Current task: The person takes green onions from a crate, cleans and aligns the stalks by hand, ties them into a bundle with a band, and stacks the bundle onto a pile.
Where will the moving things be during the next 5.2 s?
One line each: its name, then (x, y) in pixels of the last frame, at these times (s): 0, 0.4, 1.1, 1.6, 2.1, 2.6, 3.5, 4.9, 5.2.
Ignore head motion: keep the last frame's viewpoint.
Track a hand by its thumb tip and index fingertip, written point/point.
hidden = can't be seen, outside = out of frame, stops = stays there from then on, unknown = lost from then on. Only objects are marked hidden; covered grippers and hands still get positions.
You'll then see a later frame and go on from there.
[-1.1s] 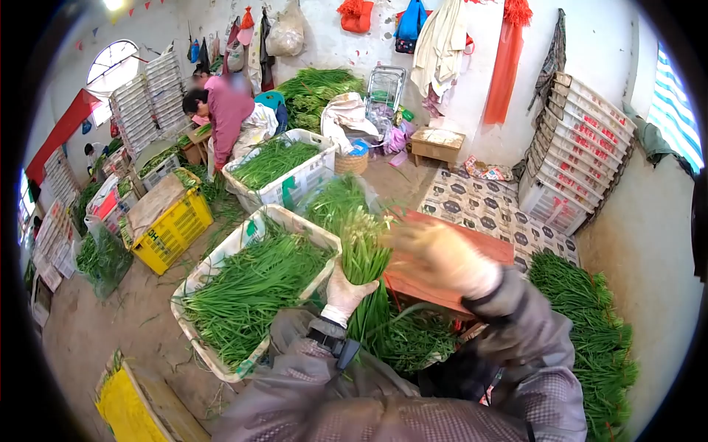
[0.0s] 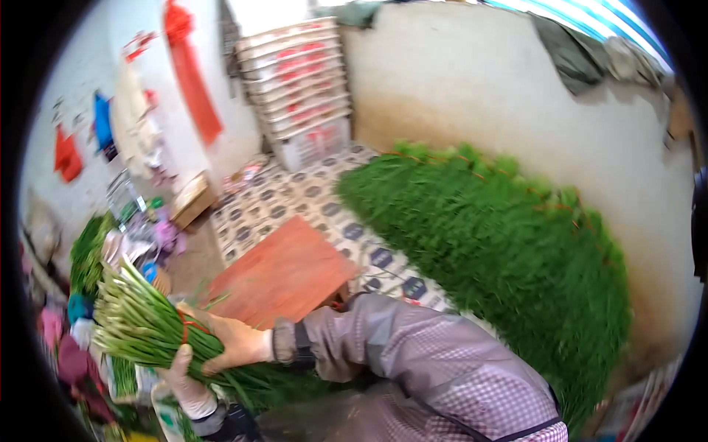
green onion bundle tied with a red band: (188, 338) (245, 230) (382, 144) (329, 152) (530, 255) (571, 364) (575, 406) hidden hidden
left hand: (182, 349)/(161, 317) (293, 306)/(248, 266) (432, 255)/(391, 199) (382, 225)/(350, 183) (481, 279)/(503, 220) (403, 261)/(405, 228) (347, 277)/(344, 245) (226, 423)/(218, 419) (231, 430)/(223, 428)
right hand: (211, 376)/(186, 300) (267, 263)/(271, 187) (400, 271)/(428, 213) (423, 276)/(437, 208) (543, 279)/(540, 244) (584, 391)/(585, 378) (556, 354)/(546, 346) (421, 345)/(421, 347) (422, 359)/(424, 357)

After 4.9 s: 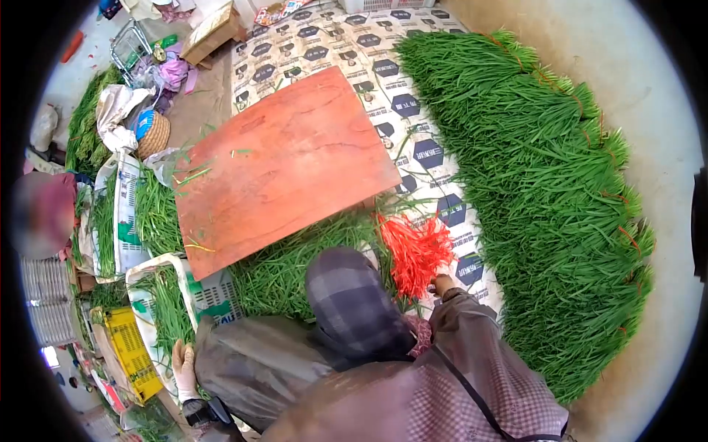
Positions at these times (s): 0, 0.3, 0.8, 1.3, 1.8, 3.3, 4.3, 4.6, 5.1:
red plastic tie string: hidden hidden hidden (459, 212) (249, 187) hidden hidden hidden hidden
loose bunch of green onions: hidden hidden hidden hidden hidden (182, 378) (189, 381) (172, 400) (148, 368)
left hand: (188, 350)/(180, 339) (192, 358)/(185, 350) (193, 358)/(186, 350) (181, 356)/(175, 347) (186, 382)/(179, 374) (195, 389)/(200, 387) (190, 398)/(184, 383) (176, 411)/(159, 391) (145, 383)/(145, 371)
right hand: (429, 279)/(428, 281) (423, 294)/(426, 292) (428, 288)/(426, 291) (448, 223)/(435, 227) (242, 191)/(232, 197) (182, 381)/(159, 366) (194, 374)/(174, 365) (181, 402)/(151, 395) (139, 357)/(124, 343)

